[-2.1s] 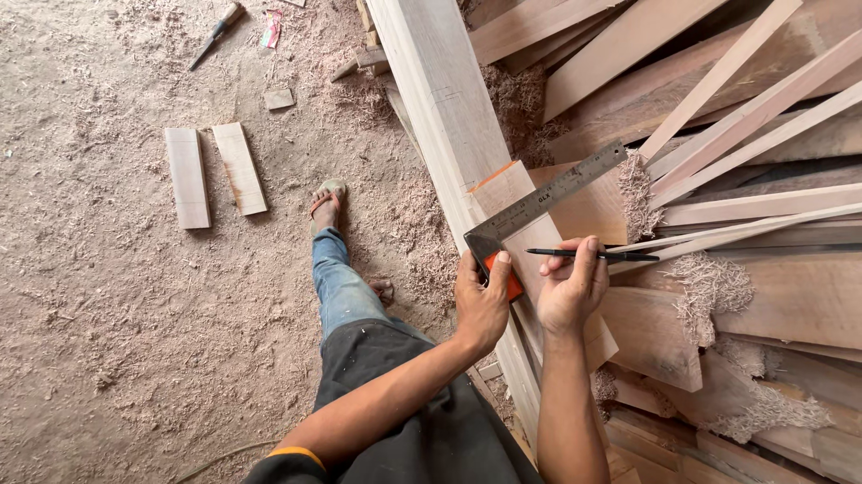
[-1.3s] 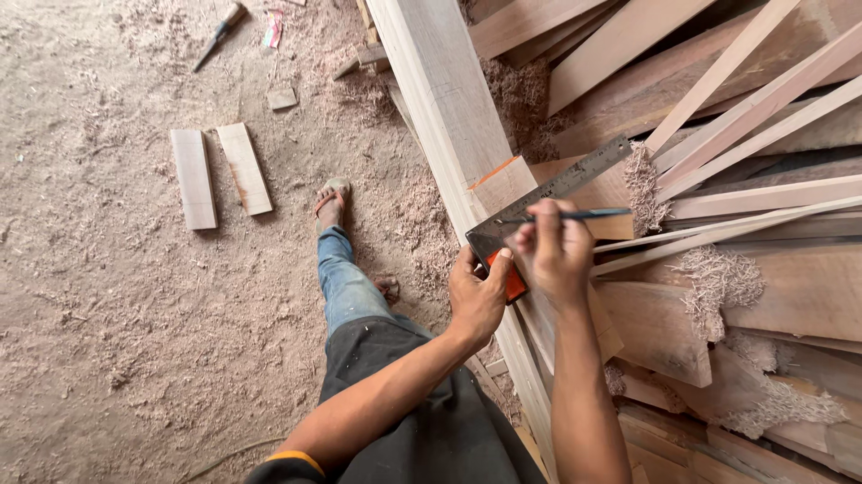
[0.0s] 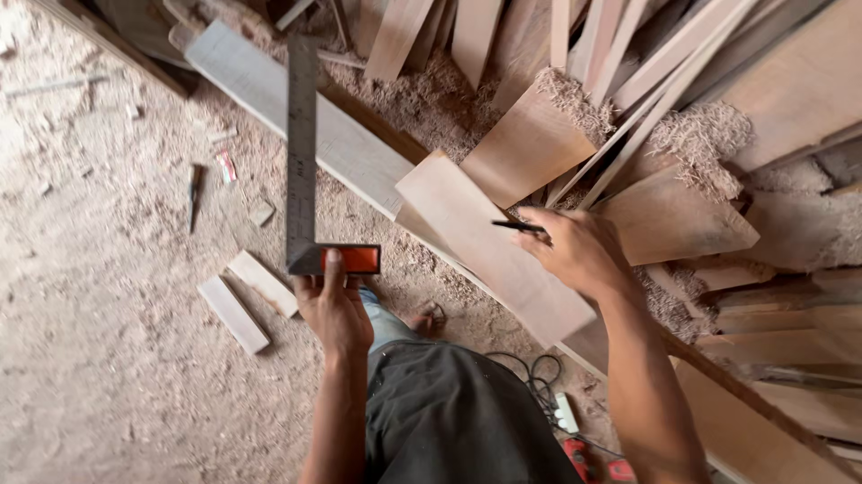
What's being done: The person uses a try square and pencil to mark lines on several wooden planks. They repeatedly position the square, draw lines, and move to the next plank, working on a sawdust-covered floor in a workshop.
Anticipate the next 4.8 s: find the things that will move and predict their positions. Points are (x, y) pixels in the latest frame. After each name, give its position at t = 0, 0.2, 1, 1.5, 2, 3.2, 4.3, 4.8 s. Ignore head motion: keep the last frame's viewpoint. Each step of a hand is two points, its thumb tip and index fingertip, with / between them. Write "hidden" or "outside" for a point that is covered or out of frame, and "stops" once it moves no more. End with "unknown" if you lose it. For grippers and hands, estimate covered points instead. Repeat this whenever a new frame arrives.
try square with orange handle: (302, 208) (331, 210) (440, 218) (413, 215) (403, 202) (421, 232) (422, 221) (569, 201)
black pencil: (523, 227) (481, 236) (533, 205) (491, 216) (483, 196) (507, 228) hidden hidden
short pale wooden plank: (493, 247) (480, 242) (468, 218) (452, 227) (446, 210) (451, 232) (462, 227) (499, 167)
left hand: (332, 254)/(324, 249) (358, 261)/(344, 251) (500, 224)/(503, 209) (500, 210)/(490, 185) (492, 196)/(478, 182) (514, 220)/(502, 193) (518, 216)/(506, 181) (537, 120)/(546, 125)
right hand: (516, 245)/(524, 213) (481, 278)/(501, 208) (510, 206)/(509, 196) (494, 233)/(490, 208) (476, 205)/(474, 186) (504, 238)/(501, 214) (473, 247)/(462, 247) (512, 290)/(526, 306)

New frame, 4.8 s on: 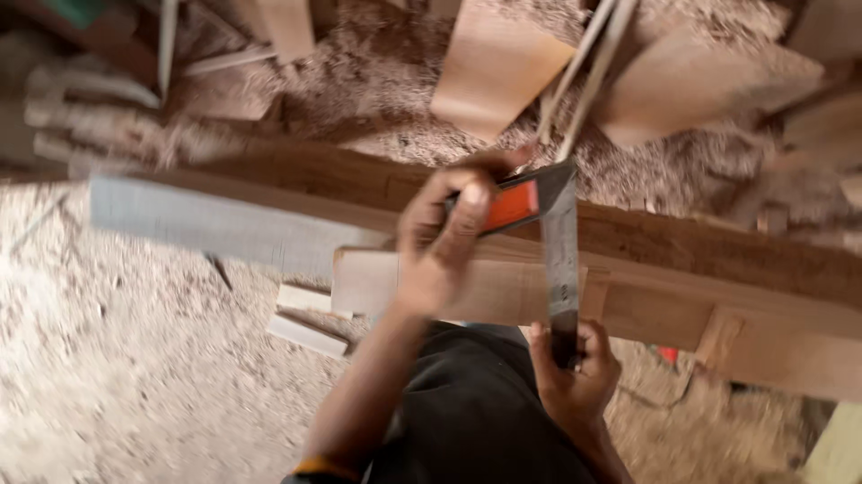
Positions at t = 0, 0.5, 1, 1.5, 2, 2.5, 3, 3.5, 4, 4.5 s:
try square with orange handle: (560, 231) (503, 301) (536, 293) (534, 295) (539, 292) (538, 302) (613, 316) (598, 299) (523, 324) (490, 415)
black pencil: hidden hidden (603, 431) (595, 384) (569, 405) (634, 311) (645, 383) (632, 362) (586, 364) (568, 414)
short pale wooden plank: (458, 286) (454, 290) (454, 290) (449, 294) (449, 293) (440, 282) (442, 236) (368, 329) (299, 388) (299, 388)
left hand: (478, 198)/(492, 195) (496, 270)/(481, 230) (516, 276)/(513, 231) (516, 274)/(512, 233) (520, 269)/(516, 230) (524, 265)/(522, 221) (422, 306)/(413, 253) (389, 440)/(371, 390) outside (431, 402)/(490, 441)
right hand: (536, 325)/(557, 332) (473, 372)/(503, 371) (614, 416)/(579, 400) (595, 365)/(586, 347) (565, 363)/(552, 361) (587, 293)/(617, 267) (613, 367)/(636, 364) (592, 354)/(612, 347) (546, 365)/(565, 353) (544, 423)/(541, 402)

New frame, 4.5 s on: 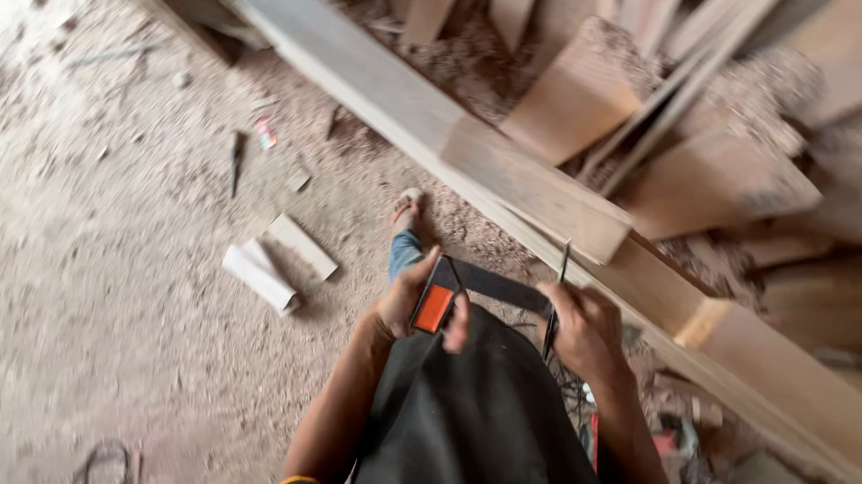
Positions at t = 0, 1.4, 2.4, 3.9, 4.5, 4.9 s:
try square with orange handle: (482, 281) (578, 214) (593, 203) (490, 143) stops
black pencil: (556, 301) (566, 273) (607, 272) (569, 166) (566, 165) (575, 165)
short pale wooden plank: (535, 188) (532, 188) (536, 183) (475, 151) stops
left hand: (434, 251)/(468, 312) (503, 261)/(551, 238) (511, 259)/(561, 239) (487, 184)/(490, 184) stops
right hand: (529, 307)/(537, 280) (555, 252)/(533, 261) (597, 252)/(581, 266) (561, 158)/(560, 136) (555, 158)/(554, 139) (567, 150)/(562, 137)

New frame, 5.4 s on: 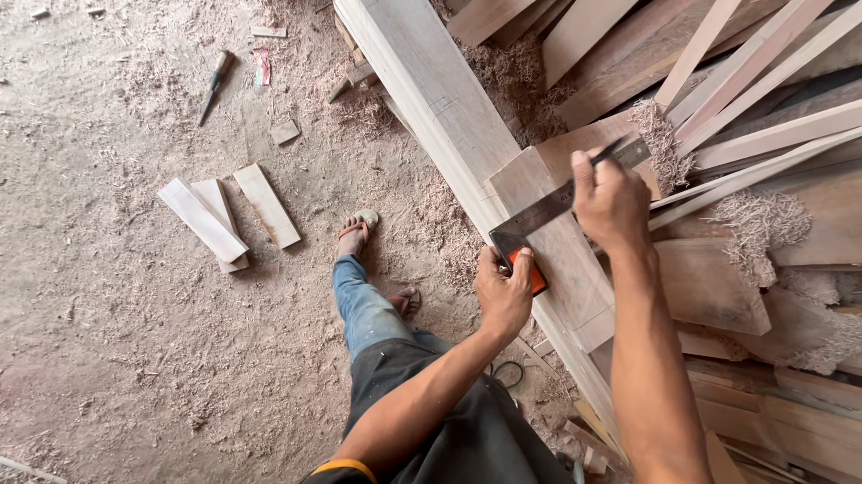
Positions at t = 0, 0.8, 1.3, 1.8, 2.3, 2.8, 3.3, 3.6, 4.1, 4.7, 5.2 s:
try square with orange handle: (545, 211) (509, 191) (321, 85) (462, 94) (527, 189) (514, 195) (513, 198) (515, 197) (509, 202) (520, 196) (525, 187)
black pencil: (603, 153) (548, 245) (584, 244) (533, 236) (591, 239) (577, 207) (615, 194) (640, 185) (687, 169) (460, 216) (500, 213)
short pale wooden plank: (563, 249) (558, 247) (555, 243) (543, 222) (543, 222) (546, 225) (536, 225) (537, 224) (544, 226) (541, 220) (551, 226)
left hand: (524, 250)/(516, 254) (494, 243)/(491, 235) (323, 166)/(319, 159) (447, 226)/(444, 153) (581, 242)/(591, 210) (604, 228)/(606, 194) (605, 235)/(605, 205) (607, 232)/(606, 206) (591, 243)/(596, 215) (589, 234)/(597, 212) (596, 215)/(598, 186)
right hand: (570, 161)/(567, 174) (521, 275)/(577, 231) (557, 273)/(593, 236) (508, 240)/(526, 206) (583, 238)/(575, 231) (566, 231)/(569, 208) (565, 242)/(569, 220) (567, 240)/(573, 216) (669, 164)/(641, 174) (472, 204)/(470, 203) (588, 228)/(579, 212)

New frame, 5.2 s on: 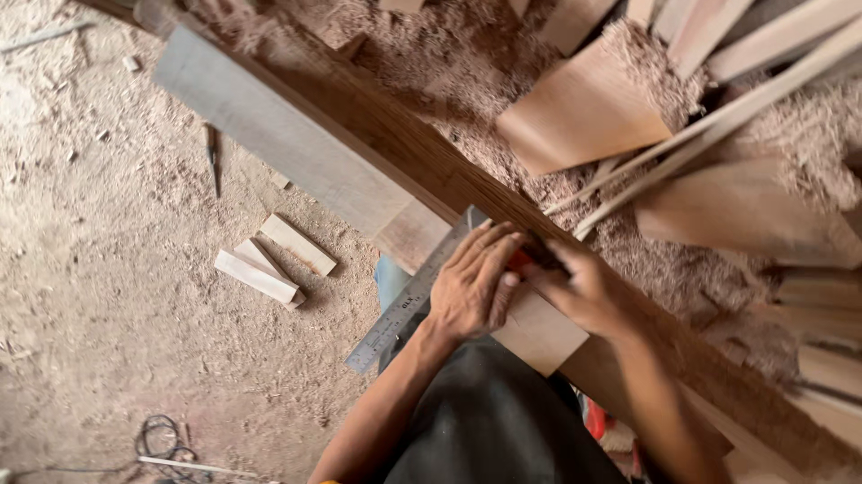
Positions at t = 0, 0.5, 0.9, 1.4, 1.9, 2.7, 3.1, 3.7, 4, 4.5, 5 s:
try square with orange handle: (431, 269) (407, 250) (403, 253) (403, 251) (385, 288) (564, 193) (502, 304) (520, 339) stops
black pencil: (422, 292) (465, 269) (498, 251) hidden hidden hidden hidden (527, 457) (530, 454) (551, 408) (543, 418)
short pale wooden plank: (482, 285) (468, 285) (467, 287) (468, 284) (470, 289) (457, 273) (493, 287) (476, 294) stops
left hand: (518, 273)/(516, 235) (501, 270)/(495, 231) (498, 271)/(496, 233) (498, 266)/(497, 226) (498, 242)/(491, 220) (524, 142)/(572, 140) (530, 259)/(531, 236) (520, 310)/(541, 277) (518, 311)/(540, 278) (518, 312)/(540, 281) (526, 310)/(545, 281)
right hand: (532, 266)/(524, 242) (493, 263)/(500, 222) (495, 266)/(497, 227) (511, 258)/(505, 235) (396, 194)/(413, 202) (497, 291)/(555, 277) (444, 357)/(450, 383) (528, 435)/(512, 428) (540, 435)/(525, 416) (558, 386)/(559, 376) (541, 375)/(536, 374)

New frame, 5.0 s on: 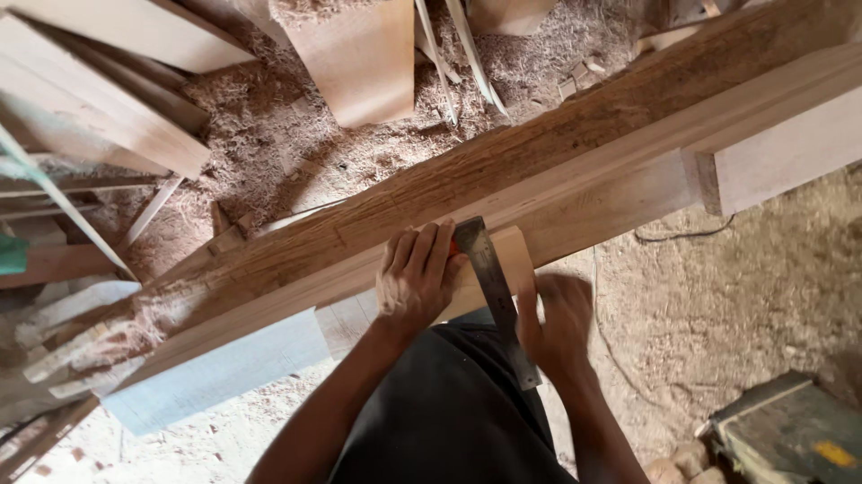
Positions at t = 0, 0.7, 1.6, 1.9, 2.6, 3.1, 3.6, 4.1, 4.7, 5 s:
try square with orange handle: (490, 276) (537, 241) (603, 289) (690, 299) (721, 321) (614, 326) (604, 232) (659, 175) (668, 168) (662, 163)
black pencil: (570, 294) (585, 298) (671, 288) (739, 305) (770, 333) (690, 310) (693, 281) (676, 240) (688, 234) (695, 209)
short pale wooden plank: (424, 292) (417, 261) (407, 371) stops
long wooden plank: (788, 156) (788, 156) (788, 156) (788, 156) (654, 194) (533, 242) stops
left hand: (464, 254)/(448, 222) (417, 303)/(392, 261) (520, 355)/(487, 350) (615, 277)/(586, 255) (574, 260)/(566, 191) (527, 376)/(493, 304) (641, 311)/(613, 283) (626, 269)/(664, 212) (629, 272)/(659, 221) (627, 267)/(659, 217)
right hand: (523, 281)/(523, 281) (566, 275)/(577, 263) (645, 297)/(645, 277) (716, 317)/(722, 300) (736, 347)/(751, 330) (662, 325)/(665, 312) (688, 274)/(653, 271) (660, 245)/(628, 240) (668, 230)/(652, 230) (685, 209)/(658, 213)

